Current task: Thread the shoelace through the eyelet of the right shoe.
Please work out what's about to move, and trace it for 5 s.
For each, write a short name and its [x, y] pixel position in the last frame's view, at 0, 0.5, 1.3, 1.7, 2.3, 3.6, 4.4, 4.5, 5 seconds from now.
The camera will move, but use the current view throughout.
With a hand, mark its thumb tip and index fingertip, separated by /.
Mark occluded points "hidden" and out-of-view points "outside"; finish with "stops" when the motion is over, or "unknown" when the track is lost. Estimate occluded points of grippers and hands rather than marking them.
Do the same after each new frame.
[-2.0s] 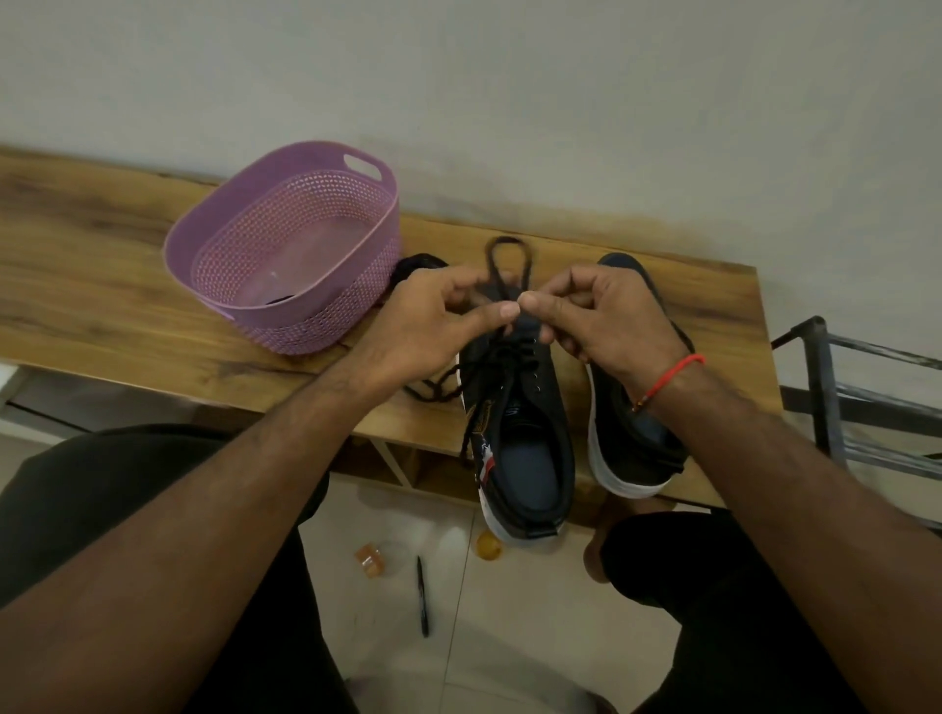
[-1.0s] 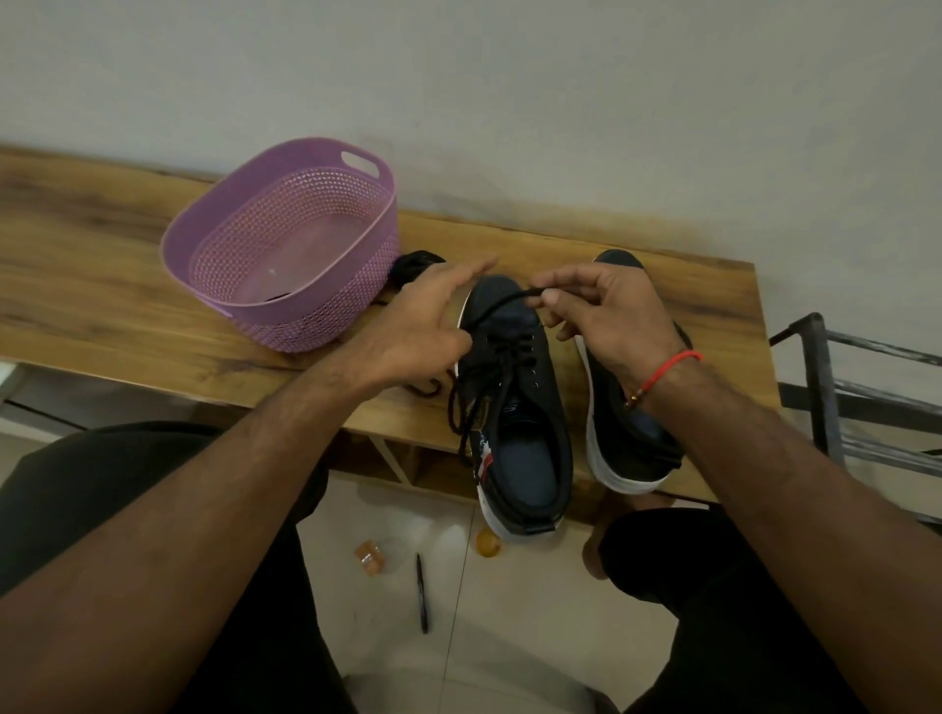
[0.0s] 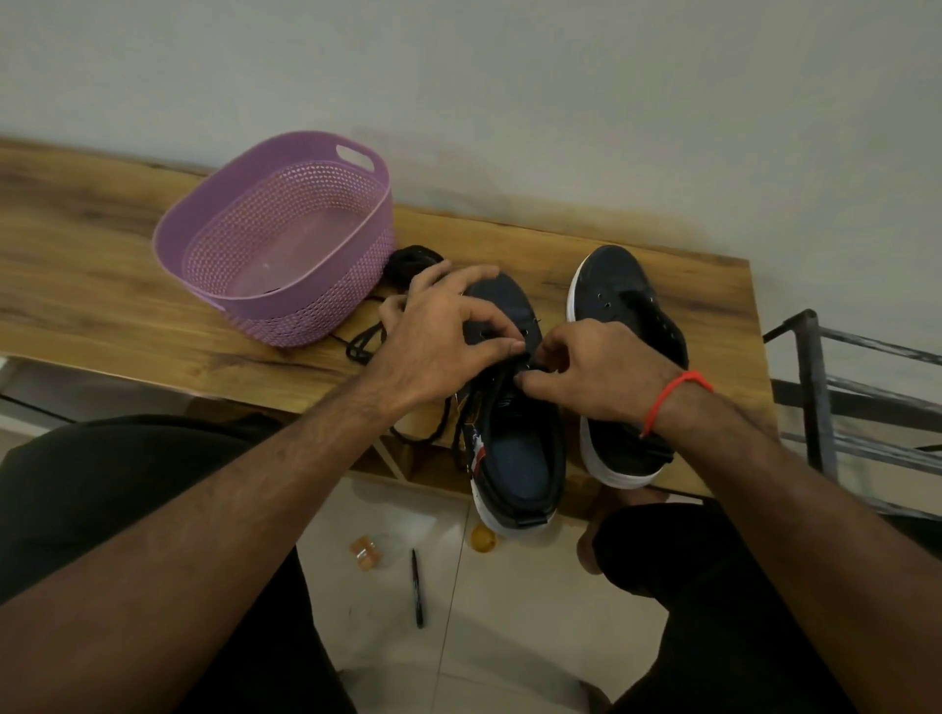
black sneaker with white sole: [511, 409] [519, 408] [517, 409] [525, 410] [518, 407] [512, 407] [513, 407] [514, 408] [524, 424]
black shoelace: [503, 372] [531, 368] [529, 356] [536, 350] [528, 351] [532, 351] [516, 352] stops
left hand: [516, 345]/[518, 335] [534, 365]/[525, 361] [531, 370]/[528, 360] [540, 368]/[518, 312] [521, 381]/[464, 263] [514, 384]/[471, 276] [493, 375]/[487, 363] [497, 371]/[493, 361] [492, 369]/[494, 357]
right hand: [511, 375]/[534, 371] [548, 355]/[533, 369] [540, 356]/[537, 358] [565, 325]/[567, 330] [554, 348]/[559, 349] [603, 327]/[604, 307] [541, 364]/[539, 356] [539, 364]/[538, 356] [537, 359]/[526, 345]

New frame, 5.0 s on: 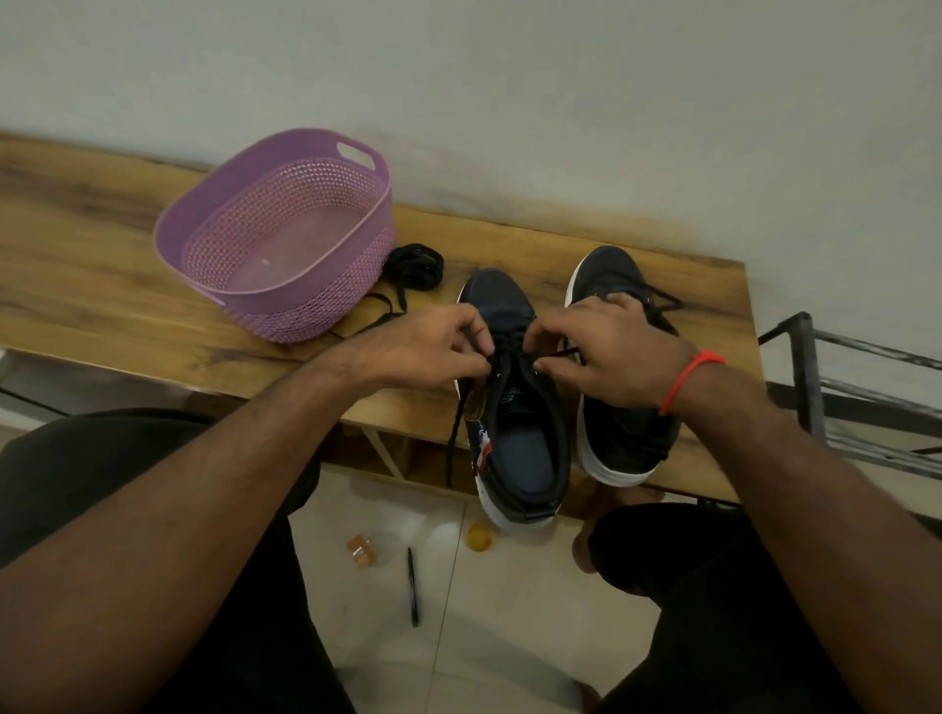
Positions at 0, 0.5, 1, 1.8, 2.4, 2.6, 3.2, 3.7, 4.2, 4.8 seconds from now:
black shoelace: [511, 353] [517, 348] [564, 390] [595, 376] [588, 330] [555, 388] [510, 350] [501, 358] [494, 368] [490, 366]
left hand: [490, 366]/[492, 354] [531, 289]/[542, 330] unknown
right hand: [534, 357]/[523, 343] [524, 288]/[535, 338] unknown

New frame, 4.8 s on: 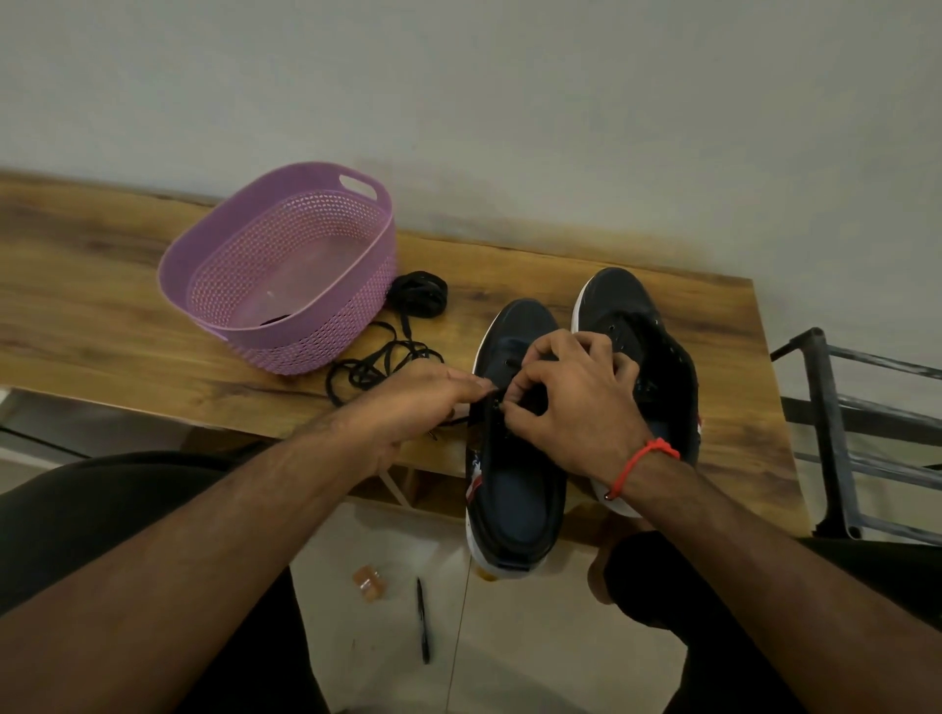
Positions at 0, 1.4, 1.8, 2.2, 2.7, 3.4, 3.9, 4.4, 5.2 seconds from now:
black sneaker with white sole: [514, 439] [509, 441] [508, 439] [507, 438] [500, 442] [495, 428] [512, 438] [511, 437] [514, 429]
black shoelace: [497, 396] [486, 364] [511, 359] [473, 341] [487, 377] [452, 417] [478, 407] [493, 399] [533, 377]
left hand: [488, 383]/[501, 389] [454, 263]/[476, 276] [501, 367]/[525, 370] [441, 233]/[457, 217] [516, 387]/[520, 389] [365, 487]/[413, 467] [429, 422]/[435, 393] [484, 304]/[483, 295] [535, 402]/[528, 392]
right hand: [496, 404]/[509, 406] [477, 392]/[481, 383] [509, 324]/[505, 335] [476, 386]/[477, 374] [505, 326]/[491, 309] [504, 409]/[488, 342] [514, 418]/[492, 333] [510, 406]/[535, 385] [540, 387]/[540, 357]

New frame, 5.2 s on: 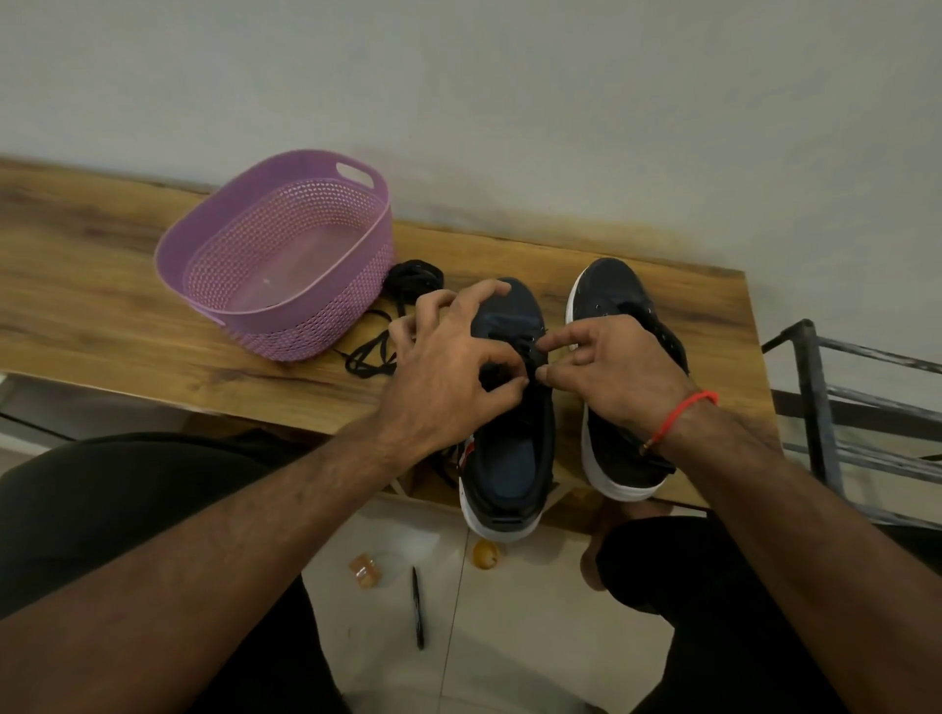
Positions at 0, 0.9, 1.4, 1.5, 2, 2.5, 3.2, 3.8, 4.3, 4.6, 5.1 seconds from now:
black shoelace: [527, 362] [521, 359] [520, 360] [518, 359] [513, 358] [514, 360] [512, 359] [510, 357] [510, 379] [538, 365] [564, 390]
left hand: [529, 386]/[522, 376] [515, 407]/[501, 274] [510, 405]/[500, 272] [507, 402]/[504, 283] [501, 363]/[504, 282] [504, 397]/[503, 286] [495, 378]/[486, 372] [477, 374]/[474, 370] [511, 309]/[505, 389] [496, 64]/[553, 216] outside
right hand: [534, 371]/[534, 343] [547, 379]/[548, 351] [567, 378]/[567, 335] [541, 388]/[539, 369] [538, 390]/[540, 374] [543, 382]/[551, 374] [550, 376]/[555, 365] [548, 369]/[539, 363] [521, 318]/[537, 384] [649, 71]/[573, 220] outside

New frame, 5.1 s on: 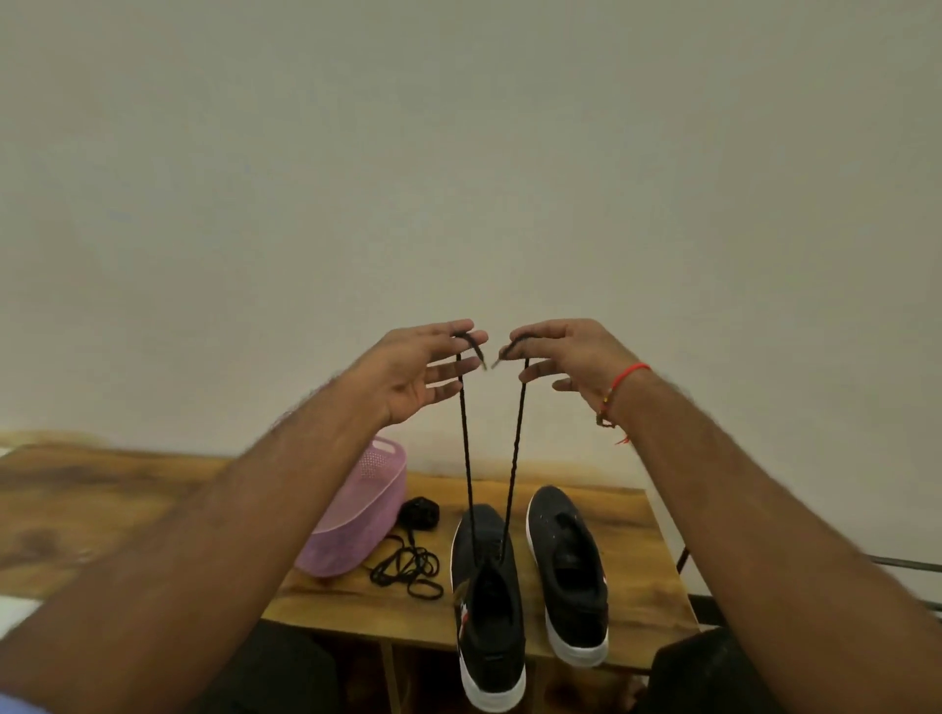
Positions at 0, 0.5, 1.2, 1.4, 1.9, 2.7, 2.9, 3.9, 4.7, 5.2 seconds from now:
black shoelace: [489, 523] [490, 524] [489, 514] [489, 515] [490, 543] [482, 549] [481, 551] [481, 529] [479, 540] [482, 537]
left hand: [465, 341]/[474, 328] [471, 307]/[471, 311] [482, 277]/[474, 281] [482, 275]/[473, 280] [418, 401]/[419, 405] [464, 546]/[456, 593] [467, 547]/[466, 582] [462, 533]/[456, 552] [470, 548]/[469, 547] [482, 549]/[479, 545]
right hand: [517, 343]/[508, 343] [516, 307]/[513, 302] [502, 282]/[501, 282] [500, 281]/[498, 280] [519, 382]/[514, 388] [490, 539]/[520, 581] [489, 546]/[514, 560] [480, 528]/[476, 532] [483, 535]/[477, 530] [484, 538]/[484, 532]

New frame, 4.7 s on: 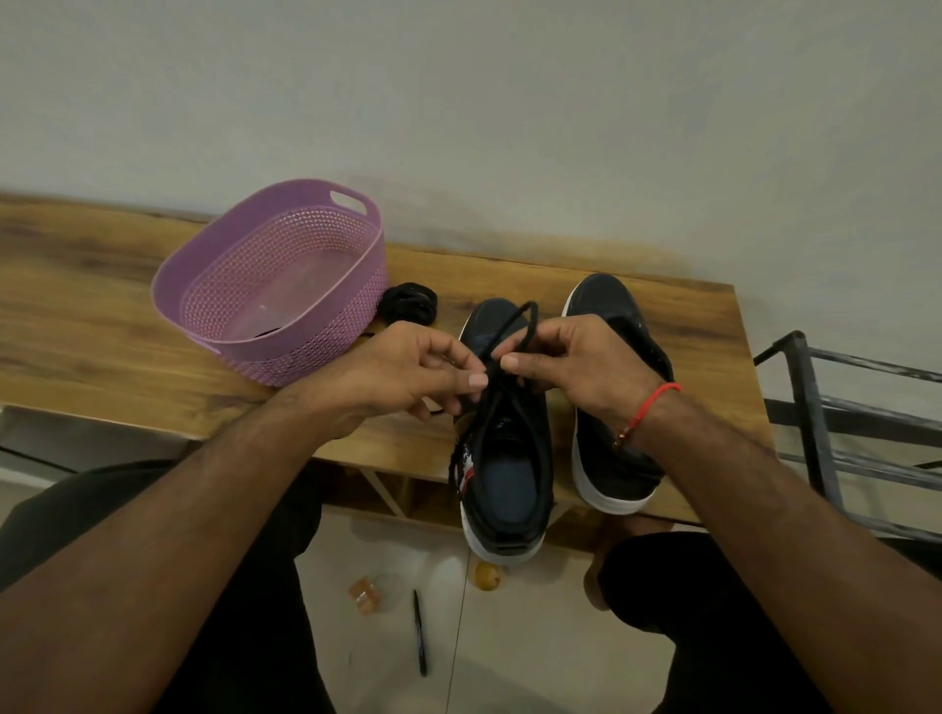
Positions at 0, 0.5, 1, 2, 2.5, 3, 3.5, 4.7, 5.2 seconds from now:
black shoelace: [497, 368] [502, 363] [488, 361] [489, 352] [496, 340] [495, 348] [497, 333] [508, 334] [513, 324]
left hand: [483, 380]/[481, 376] [501, 378]/[496, 369] [424, 315]/[422, 276] [437, 314]/[407, 294] [466, 318]/[469, 329] [415, 334]/[413, 337] [451, 298]/[455, 293] [496, 346]/[502, 328] [515, 332]/[511, 322]
right hand: [505, 360]/[496, 352] [507, 367]/[507, 357] [519, 369]/[517, 360] [521, 348]/[520, 339] [523, 338]/[521, 335] [557, 349]/[569, 361] [548, 306]/[533, 314] [515, 324]/[504, 318] [517, 310]/[517, 310]

